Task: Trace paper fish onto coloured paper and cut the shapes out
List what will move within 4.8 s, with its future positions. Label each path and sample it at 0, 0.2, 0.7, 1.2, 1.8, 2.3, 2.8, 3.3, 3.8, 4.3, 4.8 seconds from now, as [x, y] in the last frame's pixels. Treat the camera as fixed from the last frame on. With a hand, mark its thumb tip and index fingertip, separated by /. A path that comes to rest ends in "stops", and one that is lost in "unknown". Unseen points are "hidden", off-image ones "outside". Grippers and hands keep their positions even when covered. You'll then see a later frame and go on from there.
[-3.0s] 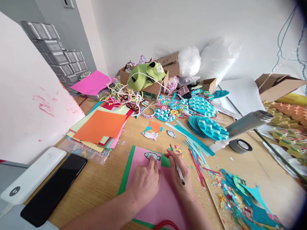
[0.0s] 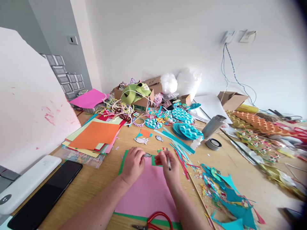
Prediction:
paper fish template: [147, 155] [150, 159] [161, 137] [160, 139] [160, 139] [160, 139] [160, 139] hidden hidden hidden hidden
white pen: [168, 160] [165, 162] [173, 140] [176, 137] [187, 195] [188, 197] [189, 200] [191, 202] stops
light pink paper sheet: [147, 189] [147, 189] [147, 189] [147, 189] [147, 189] [147, 189] [147, 184] [154, 168] [158, 150] [145, 141] [148, 147]
red scissors: [155, 223] [155, 223] [155, 223] [155, 223] [155, 223] [155, 223] [155, 223] [155, 223] [155, 223] [152, 228] [166, 214]
left hand: [141, 156]/[146, 157] [143, 160]/[149, 159] [133, 154]/[137, 142] [132, 153]/[136, 143] [132, 152]/[135, 144] [133, 152]/[136, 145] [133, 152]/[135, 144] [133, 144]/[131, 142] [137, 148]/[146, 145] [137, 146]/[138, 140] [139, 148]/[140, 141]
right hand: [163, 151]/[162, 154] [153, 155]/[157, 159] [168, 138]/[169, 139] [167, 141]/[167, 139] [190, 186]/[180, 178] [163, 187]/[159, 175] [161, 177]/[161, 168] [169, 161]/[170, 161] [179, 158]/[179, 160] outside [174, 212]/[170, 207]

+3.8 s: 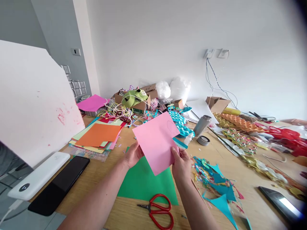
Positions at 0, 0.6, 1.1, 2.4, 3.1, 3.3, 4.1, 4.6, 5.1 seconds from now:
light pink paper sheet: [157, 142] [146, 136] [149, 141] [152, 144] [151, 145] [152, 146] [152, 147] [152, 147] [154, 148]
red scissors: [156, 210] [154, 211] [165, 195] [169, 158] stops
left hand: [140, 140]/[147, 140] [139, 140]/[139, 136] [140, 142]/[141, 137] [143, 143]/[144, 140] [143, 143]/[144, 141] [143, 144]/[144, 141] [144, 144]/[144, 141] [144, 144]/[144, 141] [146, 145]/[146, 142]
right hand: [173, 147]/[174, 150] [156, 207]/[157, 207] [171, 186]/[168, 184] [166, 155]/[169, 160] stops

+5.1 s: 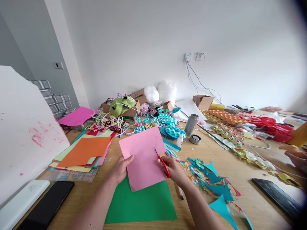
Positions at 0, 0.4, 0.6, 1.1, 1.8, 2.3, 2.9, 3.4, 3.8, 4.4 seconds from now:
light pink paper sheet: [144, 158] [144, 159] [144, 159] [145, 160] [146, 160] [147, 161] [147, 162] [147, 164] [148, 166] [150, 162]
red scissors: [163, 165] [162, 164] [163, 164] [163, 164] [163, 163] [163, 162] [163, 162] [164, 162] [164, 161] [167, 160]
left hand: [135, 156]/[137, 152] [135, 156]/[136, 152] [135, 156]/[137, 153] [136, 157]/[138, 153] [137, 158]/[138, 153] [138, 158]/[139, 154] [138, 159]/[139, 154] [138, 160]/[141, 156] [139, 161]/[141, 157] [139, 161]/[143, 160]
right hand: [156, 161]/[161, 168] [155, 161]/[160, 168] [156, 160]/[159, 167] [156, 161]/[163, 167] [156, 159]/[162, 166] [156, 158]/[161, 166] [157, 158]/[161, 166] [158, 157]/[162, 166] [158, 156]/[162, 165] [161, 155]/[164, 163]

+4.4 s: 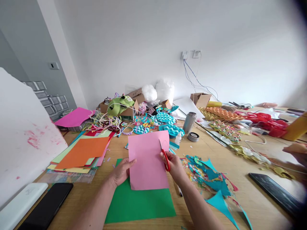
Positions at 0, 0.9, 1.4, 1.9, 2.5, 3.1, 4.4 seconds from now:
light pink paper sheet: [148, 161] [137, 157] [135, 157] [127, 151] [122, 146] stops
red scissors: [165, 158] [193, 152] [175, 141] [165, 148] [157, 156] [151, 156] [149, 172]
left hand: [138, 160]/[141, 159] [126, 155]/[127, 150] [118, 149]/[126, 151] [118, 151]/[128, 148] [122, 155]/[131, 145] [118, 145]/[126, 143] [119, 146]/[126, 142]
right hand: [159, 154]/[163, 162] [185, 150]/[183, 157] [163, 142]/[168, 142] [157, 143]/[160, 148] [149, 150]/[152, 154] [144, 151]/[147, 156] [139, 168]/[146, 178]

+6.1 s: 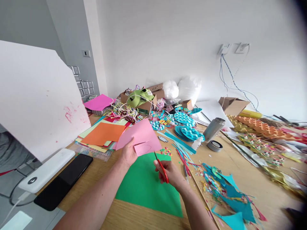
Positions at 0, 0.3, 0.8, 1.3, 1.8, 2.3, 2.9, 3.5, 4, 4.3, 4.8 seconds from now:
left hand: [135, 137]/[142, 135] [137, 138]/[144, 137] [138, 138]/[144, 137] [138, 138]/[145, 137] [137, 138]/[145, 138] [139, 139]/[148, 140] [139, 139]/[147, 139] [143, 142]/[143, 140] [145, 145]/[141, 138] stops

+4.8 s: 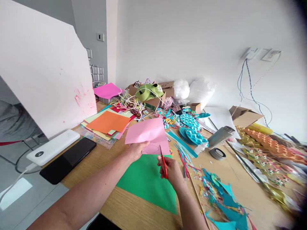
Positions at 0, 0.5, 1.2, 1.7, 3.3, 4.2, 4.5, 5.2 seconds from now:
light pink paper sheet: [148, 134] [149, 135] [148, 135] [148, 135] [149, 135] [145, 133] [145, 133] [139, 127]
red scissors: [164, 164] [164, 163] [165, 165] [165, 164] [164, 163] [164, 165] [168, 158] [182, 157]
left hand: [151, 142]/[148, 134] [151, 142]/[149, 135] [152, 142]/[149, 134] [152, 143]/[151, 135] [152, 143]/[150, 135] [148, 139]/[145, 132] [150, 140]/[146, 132] [140, 132]/[139, 130]
right hand: [156, 156]/[159, 166] [156, 156]/[158, 166] [157, 157]/[157, 167] [158, 154]/[156, 166] [156, 154]/[156, 165] [156, 157]/[161, 167] [161, 153]/[162, 156] [174, 151]/[177, 155]

